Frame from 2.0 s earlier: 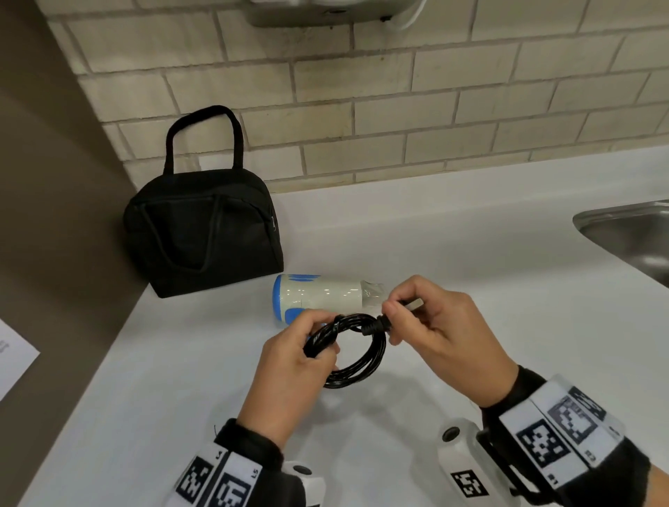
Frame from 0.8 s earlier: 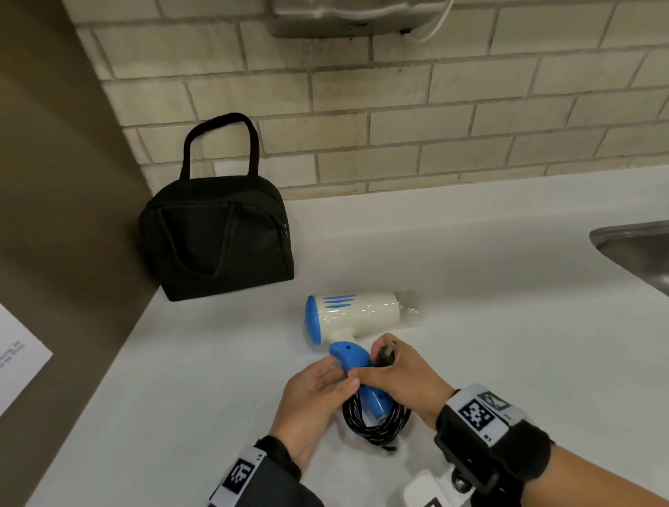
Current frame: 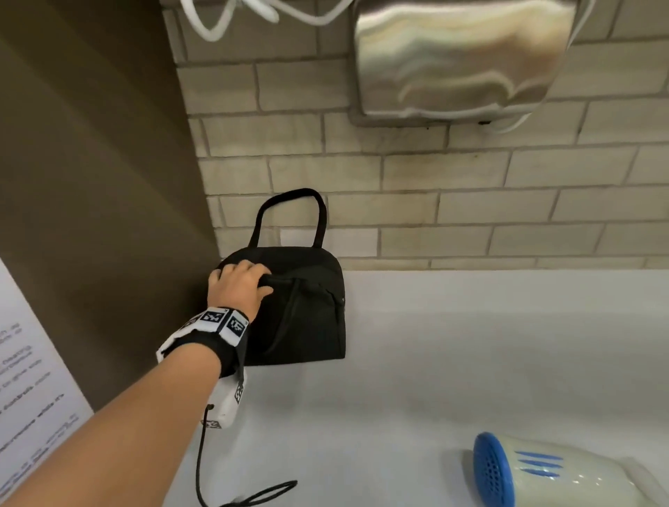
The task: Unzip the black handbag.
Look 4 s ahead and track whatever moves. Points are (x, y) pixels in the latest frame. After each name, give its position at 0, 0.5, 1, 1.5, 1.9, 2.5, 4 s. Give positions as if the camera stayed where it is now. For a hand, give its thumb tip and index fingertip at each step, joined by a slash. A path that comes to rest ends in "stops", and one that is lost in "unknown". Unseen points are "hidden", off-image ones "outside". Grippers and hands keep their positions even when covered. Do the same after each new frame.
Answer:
black zippered handbag: hidden hidden (354, 499) (340, 489) (324, 479) (358, 488) (364, 467)

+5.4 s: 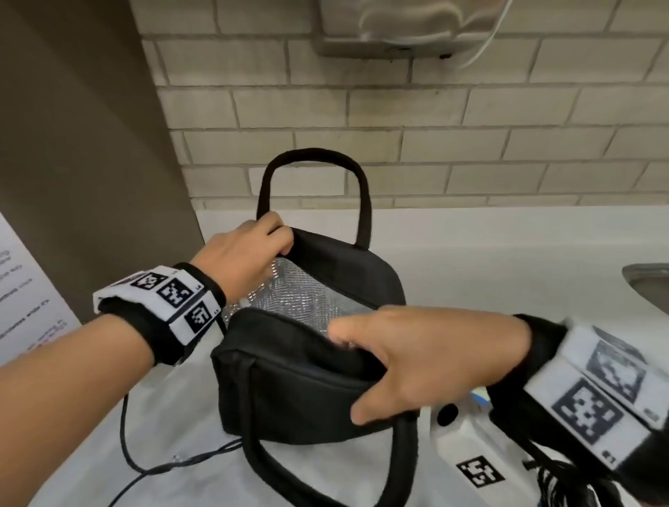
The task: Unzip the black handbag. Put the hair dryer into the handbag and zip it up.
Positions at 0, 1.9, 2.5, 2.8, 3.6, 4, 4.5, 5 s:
white and blue hair dryer: (503, 360) (503, 360) (485, 366) (486, 367) (492, 363) (527, 345) (572, 244) (371, 93)
coiled black power cord: (575, 486) (575, 486) outside (539, 465) (552, 471) (577, 466) (629, 374) (392, 230)
black zippered handbag: (311, 345) (328, 337) stops
right hand: (343, 404)/(345, 369) (655, 502)/(630, 476) (562, 479)/(557, 478) (494, 426)/(495, 406) (513, 439)/(484, 396) (549, 445)/(499, 393) (623, 366)/(538, 315) (365, 215)/(364, 166)

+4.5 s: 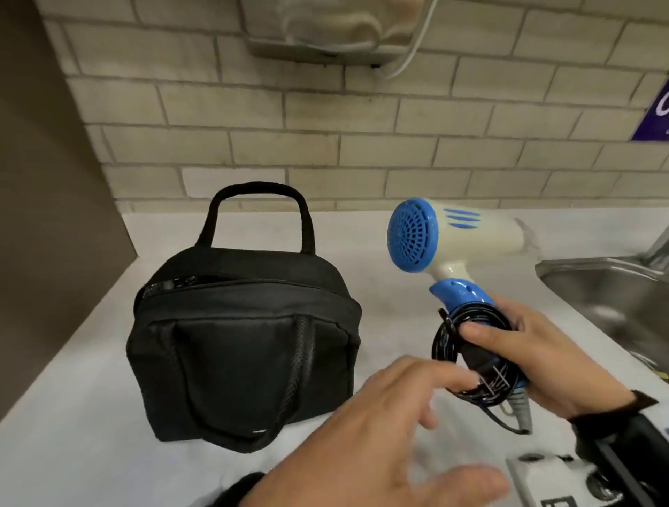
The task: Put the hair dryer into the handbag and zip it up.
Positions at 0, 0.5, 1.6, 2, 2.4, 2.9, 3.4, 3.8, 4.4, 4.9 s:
white and blue hair dryer: (457, 239) (281, 92) (227, 263) (223, 270) (218, 278) (212, 288) hidden hidden hidden hidden
coiled black power cord: (478, 353) (301, 231) hidden hidden hidden hidden hidden hidden hidden hidden
black zippered handbag: (246, 340) (243, 340) (247, 347) (242, 345) (245, 346) (249, 355) (243, 337) (243, 338) (241, 336) (234, 344)
left hand: outside/(513, 403) (211, 372)/(218, 282) (252, 388)/(215, 355) (213, 334)/(192, 332) (202, 324)/(194, 326) (165, 305)/(191, 281) (178, 261)/(182, 264) (154, 267)/(161, 254) (143, 309)/(185, 308) (132, 366)/(148, 370)
right hand: (492, 346)/(439, 306) (278, 214)/(275, 165) (261, 341)/(244, 310) unknown

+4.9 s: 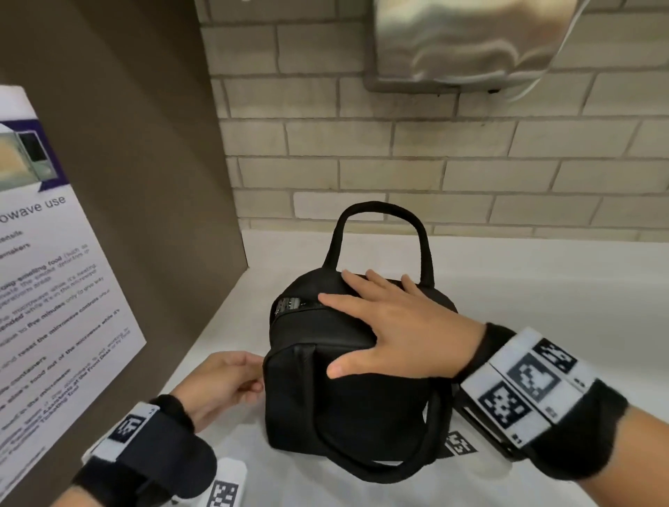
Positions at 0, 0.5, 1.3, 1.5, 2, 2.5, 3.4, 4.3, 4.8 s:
left hand: (260, 372)/(273, 378) (292, 282)/(291, 299) (288, 314)/(296, 305) (294, 310)/(292, 309) (280, 305)/(287, 310) (427, 365)/(432, 351) (431, 343)/(414, 354) (310, 354)/(316, 336) (310, 296)/(327, 300)
right hand: (326, 368)/(314, 291) (285, 294)/(295, 269) (284, 282)/(291, 293) (294, 281)/(303, 294) (438, 299)/(455, 314) (435, 295)/(454, 313) (457, 370)/(467, 388) (406, 280)/(406, 301) (391, 232)/(386, 246)

